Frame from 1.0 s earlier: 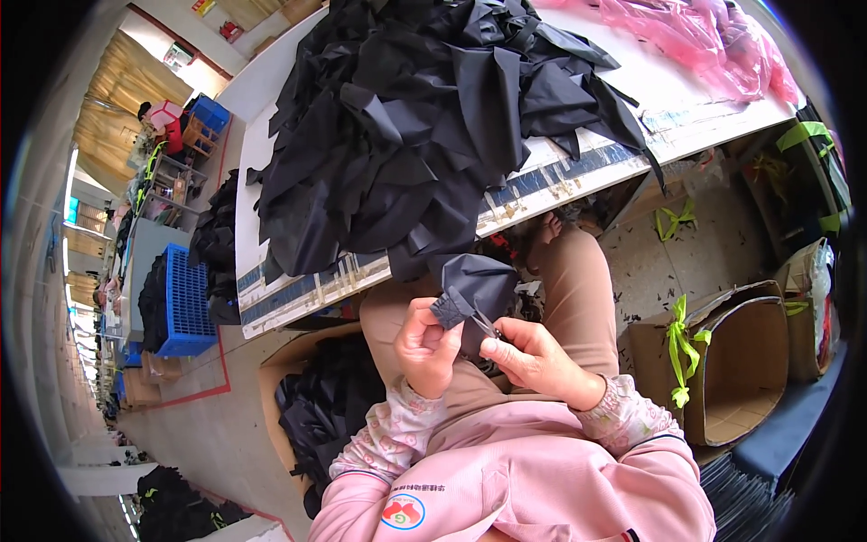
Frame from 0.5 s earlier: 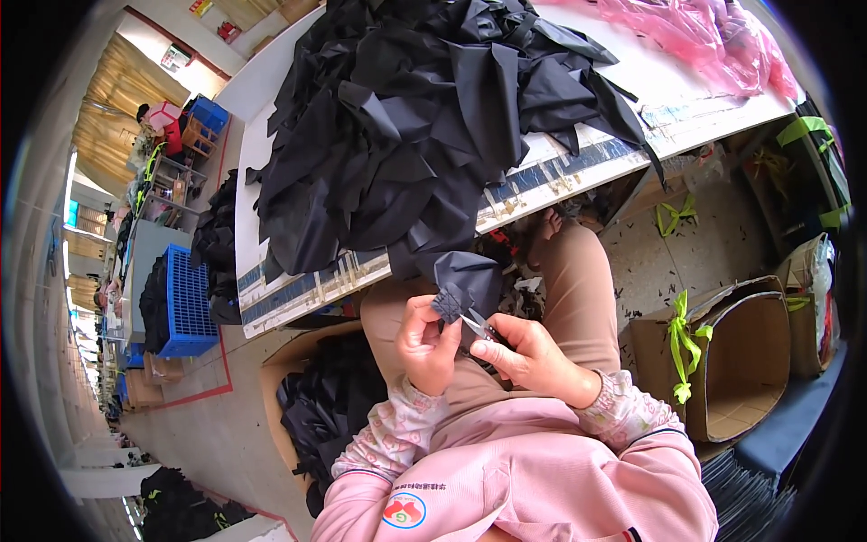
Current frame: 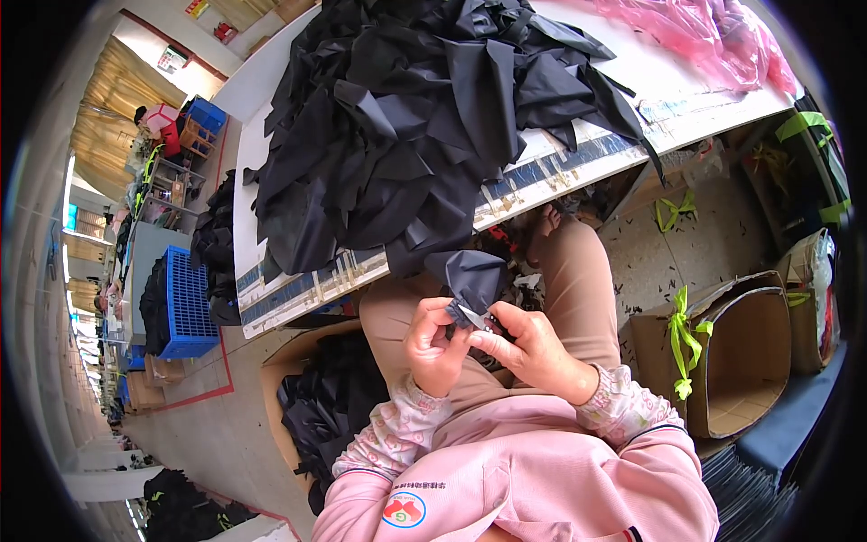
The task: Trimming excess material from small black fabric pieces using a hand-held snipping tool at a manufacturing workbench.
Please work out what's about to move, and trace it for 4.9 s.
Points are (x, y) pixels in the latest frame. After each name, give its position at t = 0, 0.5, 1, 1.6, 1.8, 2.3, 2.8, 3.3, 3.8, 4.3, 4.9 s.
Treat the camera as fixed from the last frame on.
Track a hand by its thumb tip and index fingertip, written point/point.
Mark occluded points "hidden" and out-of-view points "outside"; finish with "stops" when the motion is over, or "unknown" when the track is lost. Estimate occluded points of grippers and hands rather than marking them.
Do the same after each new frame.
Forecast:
metal thread snips: (482, 322) (489, 322) (500, 321) (499, 333) (506, 334) (516, 352) (503, 372) (503, 376) (508, 338) (510, 333) (515, 321)
black fabric piece: (471, 285) (476, 285) (489, 303) (493, 318) (495, 323) (495, 374) (502, 390) (502, 391) (501, 310) (498, 312) (492, 313)
left hand: (471, 327)/(465, 315) (476, 334)/(472, 322) (472, 342)/(474, 331) (479, 356)/(487, 345) (480, 360)/(488, 349) (469, 376)/(476, 371) (471, 391)/(474, 389) (472, 397)/(474, 392) (480, 333)/(485, 326) (484, 340)/(490, 330) (475, 338)/(475, 331)
right hand: (472, 341)/(498, 335) (478, 339)/(504, 339) (495, 344)/(520, 341) (501, 357)/(526, 337) (503, 357)/(528, 341) (518, 379)/(538, 356) (512, 393)/(528, 368) (513, 396)/(530, 371) (504, 361)/(528, 339) (504, 359)/(531, 342) (509, 346)/(537, 332)

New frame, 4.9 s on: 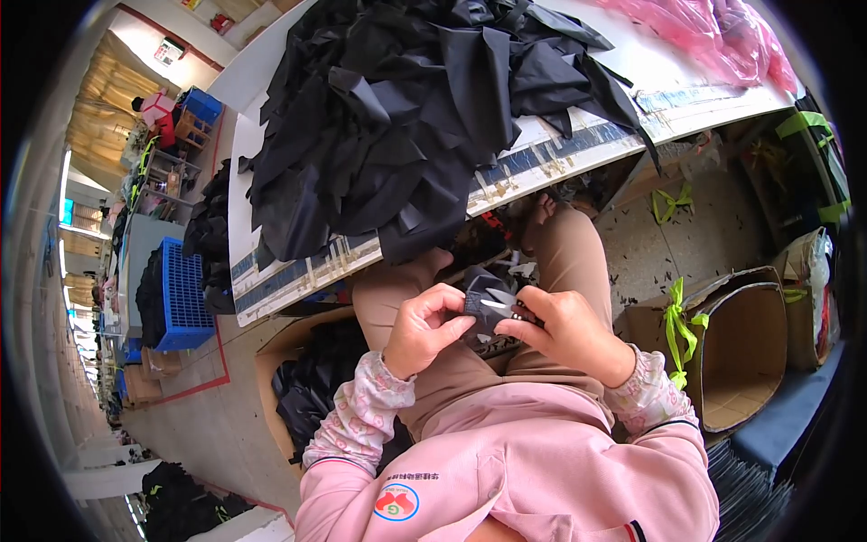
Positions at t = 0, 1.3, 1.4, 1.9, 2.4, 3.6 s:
metal thread snips: (509, 308) (494, 306) (487, 317) (483, 285) (570, 323) (601, 234)
black fabric piece: hidden (296, 215) (291, 217) (380, 246) (514, 312) (504, 259)
left hand: (470, 324)/(469, 317) (311, 244)/(296, 239) (308, 252)/(299, 250) (454, 298)/(446, 298) (509, 323)/(521, 272) (461, 291)/(397, 238)
right hand: (503, 332)/(531, 319) (482, 318)/(493, 305) (473, 329)/(484, 319) (467, 295)/(465, 280) (556, 335)/(543, 320) (566, 250)/(576, 214)

